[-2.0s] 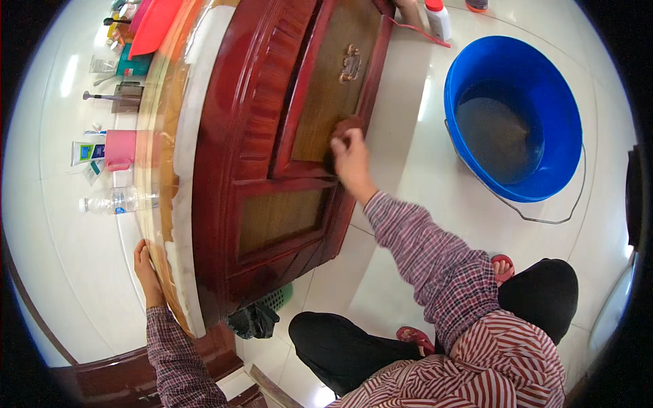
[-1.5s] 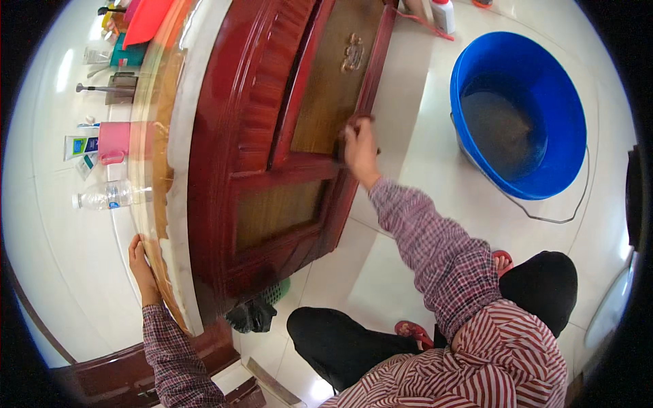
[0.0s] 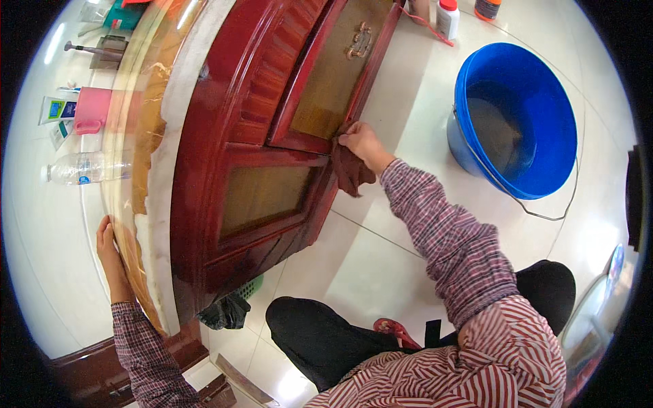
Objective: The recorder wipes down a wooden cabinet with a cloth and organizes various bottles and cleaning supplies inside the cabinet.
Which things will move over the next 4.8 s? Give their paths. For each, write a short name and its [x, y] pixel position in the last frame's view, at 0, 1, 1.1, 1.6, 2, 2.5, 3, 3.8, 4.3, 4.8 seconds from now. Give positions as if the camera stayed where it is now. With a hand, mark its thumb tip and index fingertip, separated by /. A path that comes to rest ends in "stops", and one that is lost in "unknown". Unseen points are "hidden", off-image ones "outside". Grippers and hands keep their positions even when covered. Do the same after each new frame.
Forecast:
brown cleaning cloth: [350, 166] [351, 169] [343, 169] [306, 162] [339, 139] [316, 159] [369, 161] [368, 76] [373, 92] [377, 71]
right hand: [338, 140]/[348, 137] [341, 147]/[340, 139] [335, 144]/[334, 137] [299, 137]/[296, 129] [339, 117]/[333, 114] [310, 122]/[301, 115] [364, 140]/[355, 136] [369, 70]/[373, 61] [376, 55]/[377, 48] [383, 40]/[385, 32]

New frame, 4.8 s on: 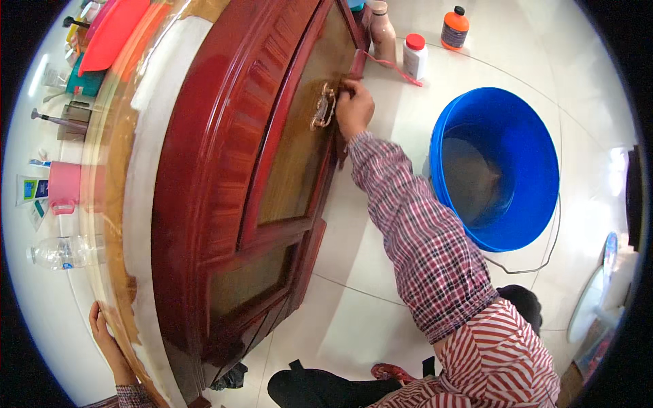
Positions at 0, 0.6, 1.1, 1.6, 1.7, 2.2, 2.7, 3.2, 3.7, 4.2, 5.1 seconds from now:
brown cleaning cloth: [342, 128] [361, 94] [367, 119] [352, 84] [381, 69] [338, 184] [319, 193] [319, 231] [357, 131] [353, 116] [329, 244]
left hand: [98, 314]/[99, 302] [101, 317]/[100, 304] [104, 318]/[102, 305] [98, 328]/[94, 315] [104, 305]/[102, 292] [105, 303]/[103, 290] [106, 307]/[105, 296] [102, 310]/[103, 299] [101, 315]/[100, 302] [101, 316]/[99, 305] [99, 307]/[100, 296]
right hand: [345, 93]/[346, 83] [359, 65]/[357, 49] [354, 95]/[349, 85] [346, 72]/[346, 72] [369, 60]/[368, 64] [338, 177]/[331, 173] [323, 174]/[301, 177] [319, 212]/[319, 203] [338, 115]/[344, 110] [330, 135]/[347, 123] [315, 243]/[307, 248]

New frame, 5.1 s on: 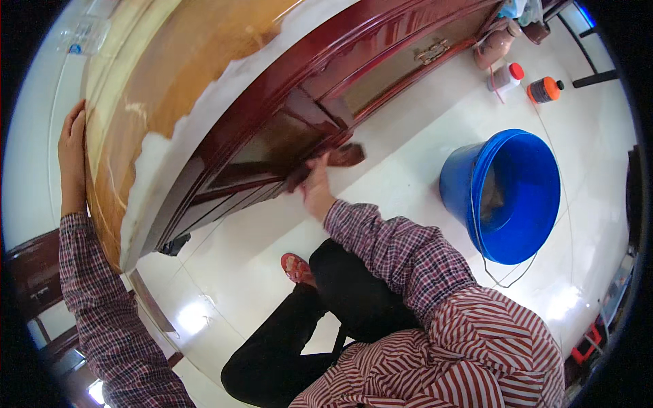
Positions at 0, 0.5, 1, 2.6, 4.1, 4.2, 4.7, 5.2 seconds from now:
brown cleaning cloth: [339, 158] [338, 154] [339, 158] [291, 176] [306, 158] [304, 156] [217, 205] [223, 205]
left hand: [80, 113]/[85, 102] [75, 118]/[84, 112] [77, 105]/[84, 97] [232, 220]/[236, 211] [301, 183]/[288, 174] [297, 187]/[286, 179] [219, 239]/[190, 229] [217, 237]/[204, 225]
right hand: [329, 149]/[315, 149] [316, 163]/[311, 162] [349, 134]/[339, 133] [289, 181]/[283, 174] [292, 163]/[282, 168] [288, 168]/[278, 173] [211, 221]/[203, 217] [221, 211]/[221, 204]

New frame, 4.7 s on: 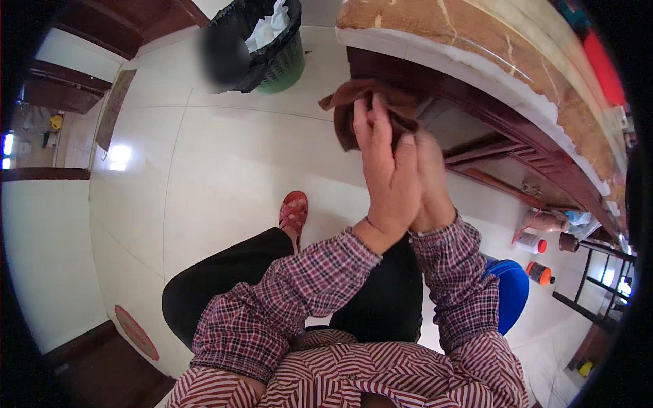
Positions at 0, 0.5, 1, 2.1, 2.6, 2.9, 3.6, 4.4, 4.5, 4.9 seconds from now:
brown cleaning cloth: [369, 107] [361, 112] [356, 103] [385, 123] [344, 120] [364, 127] [350, 140] [499, 310] stops
blue plastic bucket: [505, 294] [505, 294] [505, 294] [505, 294] [505, 294] [505, 294] [505, 294] [505, 294] [505, 294] [474, 298]
left hand: [403, 136]/[376, 97] [389, 130]/[374, 108] [378, 127]/[371, 101] [407, 150]/[413, 127] [383, 147]/[367, 117] [404, 155]/[406, 129] [378, 168]/[372, 141] [570, 233]/[580, 233] [565, 206]/[578, 206] [554, 195]/[570, 197]
right hand: [396, 117]/[378, 104] [386, 117]/[380, 112] [383, 115]/[372, 106] [411, 130]/[404, 122] [380, 119]/[372, 112] [397, 133]/[387, 127] [369, 143]/[365, 136] [502, 323]/[519, 320] [491, 333]/[512, 338] [475, 333]/[479, 327]

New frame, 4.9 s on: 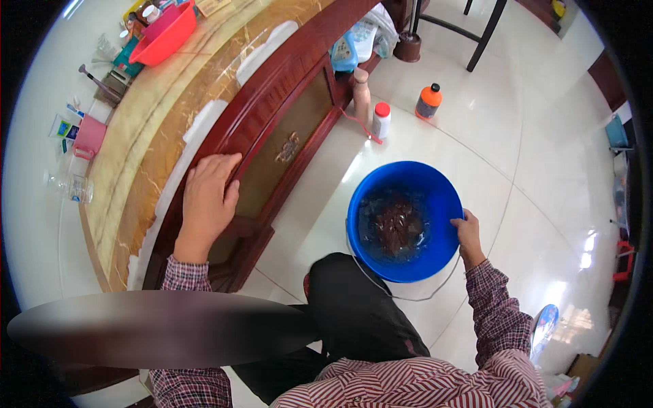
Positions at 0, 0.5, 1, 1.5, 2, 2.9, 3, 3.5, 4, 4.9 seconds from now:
brown cleaning cloth: [396, 222] [396, 222] [396, 222] [396, 222] [456, 174] [502, 145] [502, 139] [493, 160] [500, 164] [478, 155]
blue plastic bucket: [405, 221] [459, 193] [477, 179] [467, 168] [480, 167] stops
left hand: [233, 182]/[238, 154] [234, 183]/[234, 155] [64, 233]/[80, 257] [161, 147]/[162, 160] [378, 128]/[389, 128] [475, 132]/[467, 134] [476, 134]/[469, 142] [492, 147]/[497, 153] [509, 181]/[505, 158] [435, 150]/[433, 124]
right hand: [455, 219]/[453, 210] [501, 205]/[499, 203] [507, 216]/[507, 218] [502, 180]/[505, 175] [445, 190]/[456, 173] [516, 141]/[504, 138] [520, 142]/[509, 136] [500, 164]/[489, 157] [506, 175]/[493, 163] [488, 160]/[490, 156]

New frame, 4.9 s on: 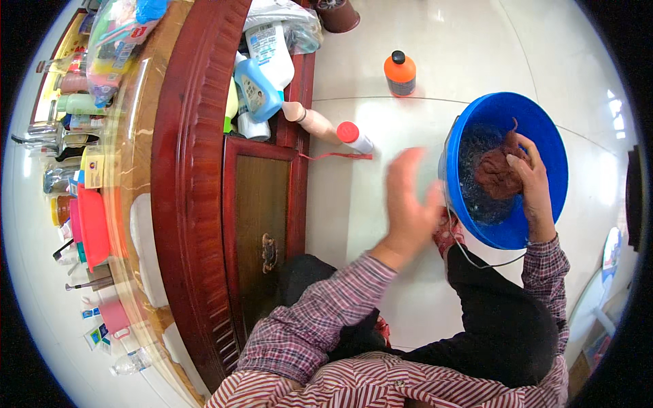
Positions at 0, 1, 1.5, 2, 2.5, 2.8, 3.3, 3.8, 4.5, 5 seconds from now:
brown cleaning cloth: [500, 171] [381, 143] [376, 166] [403, 216] [385, 183] [395, 181] [357, 228] [374, 204] [351, 144] [333, 89]
white bottle with red cap: [355, 138] [343, 158] [332, 177] [337, 183] [330, 182] [380, 208] [295, 189] [300, 180] [303, 99] [280, 68]
left hand: [436, 183]/[419, 149] [417, 173]/[395, 130] [353, 190]/[324, 160] [326, 216]/[319, 157] [320, 180]/[337, 155] [410, 229]/[388, 181] [312, 194]/[276, 167] [334, 184]/[285, 163] [289, 115]/[284, 99] [285, 98]/[260, 82]
right hand: [512, 153]/[512, 137] [386, 162]/[377, 146] [370, 169]/[375, 149] [391, 160]/[367, 169] [372, 198]/[369, 168] [380, 139]/[376, 135] [358, 185]/[341, 198] [355, 213]/[356, 180] [315, 119]/[320, 110] [289, 83]/[297, 74]

